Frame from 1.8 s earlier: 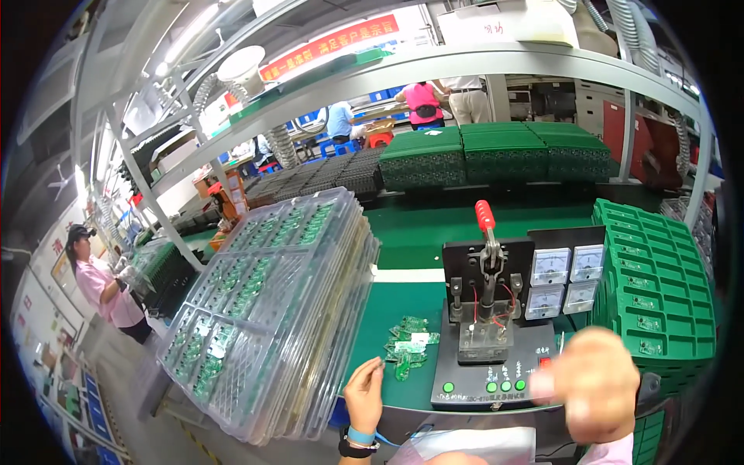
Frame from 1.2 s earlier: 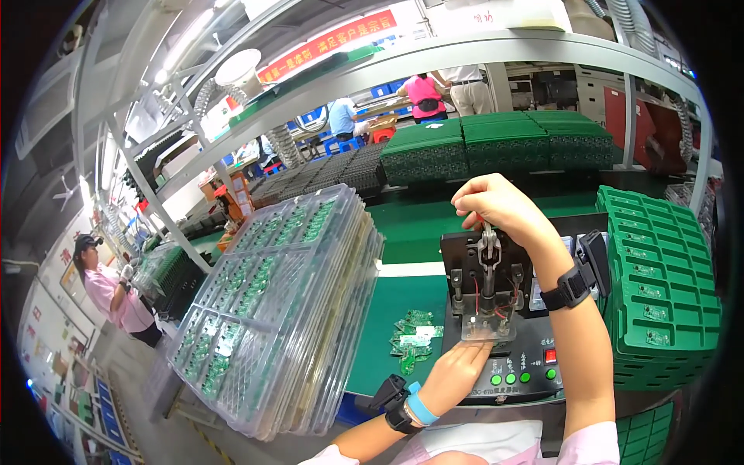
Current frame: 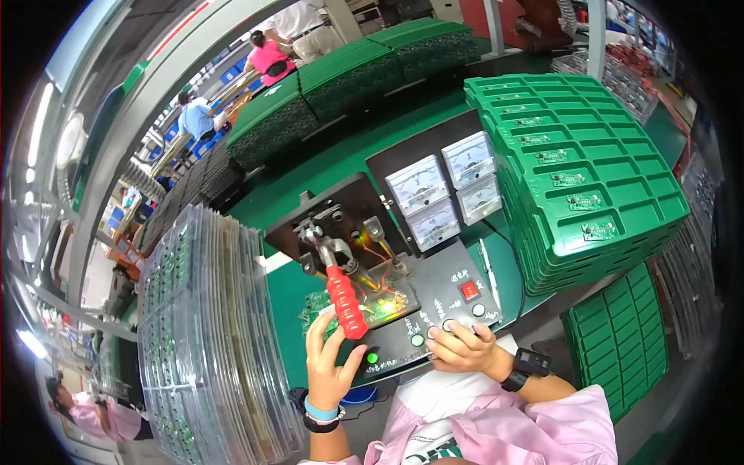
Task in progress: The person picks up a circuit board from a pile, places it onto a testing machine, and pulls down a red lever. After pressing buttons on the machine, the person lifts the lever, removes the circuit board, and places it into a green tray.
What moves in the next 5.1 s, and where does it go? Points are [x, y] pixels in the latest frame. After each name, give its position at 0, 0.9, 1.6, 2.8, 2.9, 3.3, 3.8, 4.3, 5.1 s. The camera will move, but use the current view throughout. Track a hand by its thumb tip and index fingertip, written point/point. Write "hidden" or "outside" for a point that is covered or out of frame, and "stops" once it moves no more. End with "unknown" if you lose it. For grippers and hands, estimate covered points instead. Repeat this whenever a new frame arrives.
red-handled clamp lever: [345, 302] [286, 150] [289, 179] stops
small green circuit board: [381, 309] [381, 309] [402, 298] [638, 215] stops
small green circuit board: hidden hidden [317, 357] [403, 322] [392, 313] [387, 311] hidden hidden hidden
left hand: [365, 347]/[349, 325] [365, 353]/[332, 326] [333, 350]/[314, 336] [408, 333]/[402, 337] [396, 326]/[394, 323] [414, 333]/[404, 305] [448, 329]/[421, 293] [452, 317]/[441, 285] [441, 328]/[432, 298]
right hand: [433, 353]/[426, 342] [271, 238]/[247, 181] [414, 312]/[393, 294] [515, 334]/[512, 315] [477, 346]/[467, 329] [417, 343]/[393, 332] [178, 268]/[180, 242] [194, 274]/[193, 226] [196, 263]/[197, 231]

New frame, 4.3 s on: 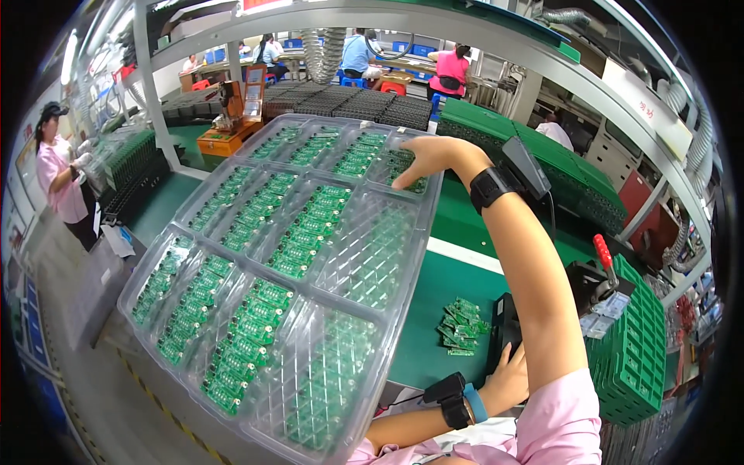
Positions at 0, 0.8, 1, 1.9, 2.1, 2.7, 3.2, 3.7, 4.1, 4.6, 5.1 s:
red-handled clamp lever: [602, 250] [602, 250] [602, 250] [602, 250] [602, 250] [602, 250] [602, 250] [585, 335] [574, 336] stops
bunch of green circuit boards: [407, 170] [407, 174] [408, 178] [380, 272] [421, 325] [474, 344] stops
left hand: [535, 383]/[541, 359] [526, 386]/[532, 363] [523, 387]/[530, 364] [498, 404]/[506, 379] [497, 409]/[505, 384] [507, 399]/[525, 370] [520, 360]/[527, 335] [574, 321]/[598, 296] [516, 371]/[538, 346] [488, 387]/[508, 340] [490, 388]/[513, 335]
right hand: [390, 188]/[402, 146] [397, 181]/[404, 155] [394, 185]/[403, 163] [400, 293]/[411, 266] [433, 340]/[435, 331] unknown

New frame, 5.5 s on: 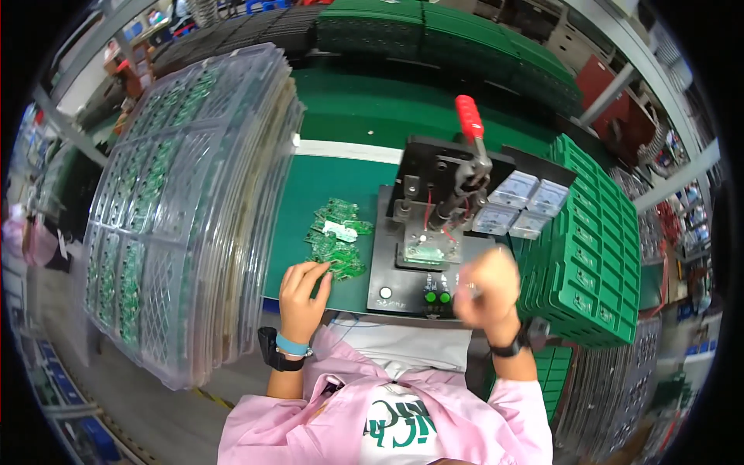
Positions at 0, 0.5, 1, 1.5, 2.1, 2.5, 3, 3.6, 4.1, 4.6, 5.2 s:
red-handled clamp lever: [468, 117] [468, 117] [468, 117] [468, 117] [454, 248] [423, 256] [423, 256] [470, 116] stops
small green circuit board: [427, 252] [431, 256] [574, 306] [607, 182] stops
small green circuit board: hidden [343, 257] [419, 253] [409, 255] [416, 257] [421, 258] [421, 258] [421, 258] [423, 255] [451, 295] [639, 211]
small green circuit board: hidden hidden hidden hidden hidden hidden hidden hidden [312, 275] [416, 269] [405, 261]
left hand: [328, 276]/[326, 264] [338, 268]/[344, 256] [411, 282]/[429, 258] [432, 327]/[419, 264] [453, 312]/[470, 237] [380, 275]/[388, 250] [379, 296]/[389, 250] [344, 282]/[340, 249] [308, 284]/[308, 268] [392, 285]/[408, 263] [415, 291]/[416, 269]
right hand: [446, 270]/[457, 247] [430, 279]/[427, 265] [574, 310]/[578, 299] [615, 188]/[613, 178] [475, 332]/[473, 315] [414, 316]/[420, 304] [415, 318]/[421, 303] [458, 191]/[487, 132] [424, 287]/[417, 259] [450, 307]/[448, 298] [641, 214]/[644, 208]

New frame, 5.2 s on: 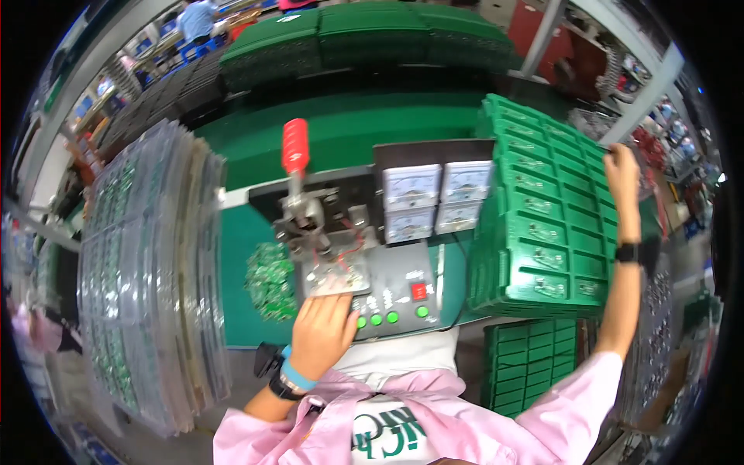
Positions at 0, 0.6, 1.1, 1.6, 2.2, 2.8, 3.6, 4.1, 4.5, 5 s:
red-handled clamp lever: [295, 145] [295, 146] [321, 290] [321, 290] [321, 290] [300, 132] [296, 144] stops
small green circuit board: [608, 150] [604, 165] [589, 148] stops
small green circuit board: [336, 288] [343, 285] [343, 285] [343, 285] [343, 285] [343, 285] [357, 308] [613, 276] [589, 263] [592, 266]
small green circuit board: hidden hidden hidden hidden hidden hidden [296, 302] [280, 311] [332, 327] [343, 276]
left hand: [353, 315]/[347, 293] [319, 204]/[269, 138] [295, 315]/[278, 290] [309, 313]/[278, 267] [317, 321]/[312, 265] [324, 321]/[290, 261] [292, 317]/[292, 307] [276, 323]/[280, 307] [331, 329]/[328, 322] [339, 301]/[347, 276]
right hand: [612, 153]/[613, 145] [606, 159]/[607, 158] [401, 342]/[392, 329] [357, 328]/[359, 314] [359, 328]/[361, 314] [274, 220]/[270, 162] [369, 314]/[362, 306] [610, 282]/[619, 271] [589, 273]/[594, 262] [377, 334]/[371, 322]

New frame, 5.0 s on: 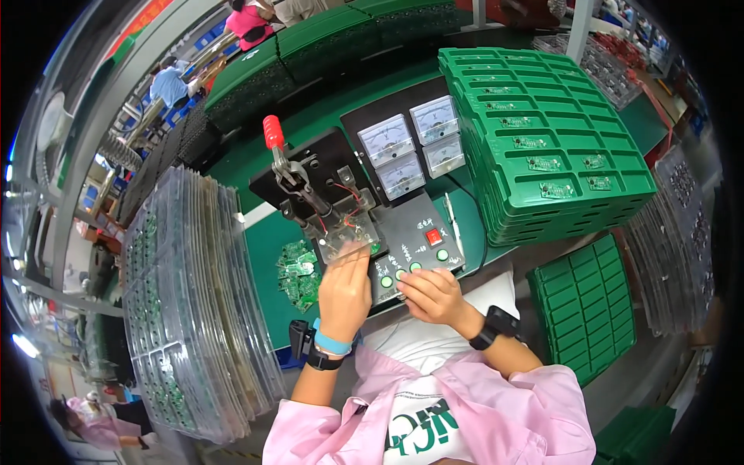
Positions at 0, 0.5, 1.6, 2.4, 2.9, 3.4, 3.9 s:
small green circuit board: hidden hidden hidden hidden hidden [305, 301] [358, 259]
left hand: [365, 274]/[364, 247] [396, 299]/[360, 249] [314, 290]/[291, 262] [346, 308]/[327, 255] [326, 306]/[303, 279] [309, 307]/[303, 296] [347, 277]/[352, 261]
right hand: [411, 298]/[401, 285] [407, 298]/[395, 283] [402, 313]/[394, 291] [396, 299]/[393, 285] [293, 204]/[273, 140] [381, 272]/[374, 257] [394, 282]/[390, 267]

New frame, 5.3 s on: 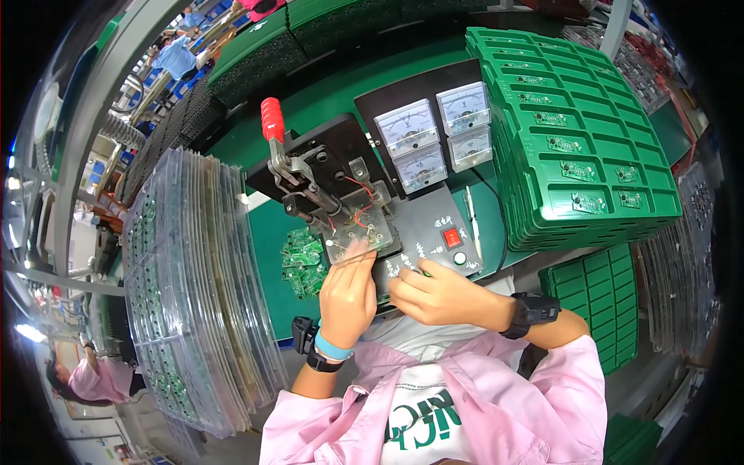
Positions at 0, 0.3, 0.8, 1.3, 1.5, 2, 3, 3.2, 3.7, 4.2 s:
small green circuit board: [423, 272] [566, 229] [662, 190] [663, 202] [656, 205] [656, 205] [656, 205] [656, 205] [656, 205] hidden
small green circuit board: [360, 248] [362, 247] [365, 247] [365, 247] [365, 247] [365, 247] [380, 239] [386, 239] [450, 263] [620, 152]
small green circuit board: hidden hidden hidden hidden hidden hidden [324, 282] [325, 283] [376, 246] [367, 245]
left hand: [367, 275]/[372, 252] [391, 281]/[380, 248] [308, 166]/[257, 121] [347, 297]/[335, 273] [349, 287]/[344, 268] [372, 279]/[352, 251] [328, 294]/[319, 282] [327, 292]/[320, 281] [378, 273]/[381, 250] [391, 281]/[380, 251]
right hand: [404, 302]/[401, 290] [580, 234]/[576, 221] [672, 186]/[669, 182] [676, 205]/[671, 190] [545, 271]/[541, 257] [427, 295]/[423, 285] [398, 267]/[383, 251] [406, 262]/[393, 246] [476, 261]/[465, 260] [631, 156]/[630, 148]

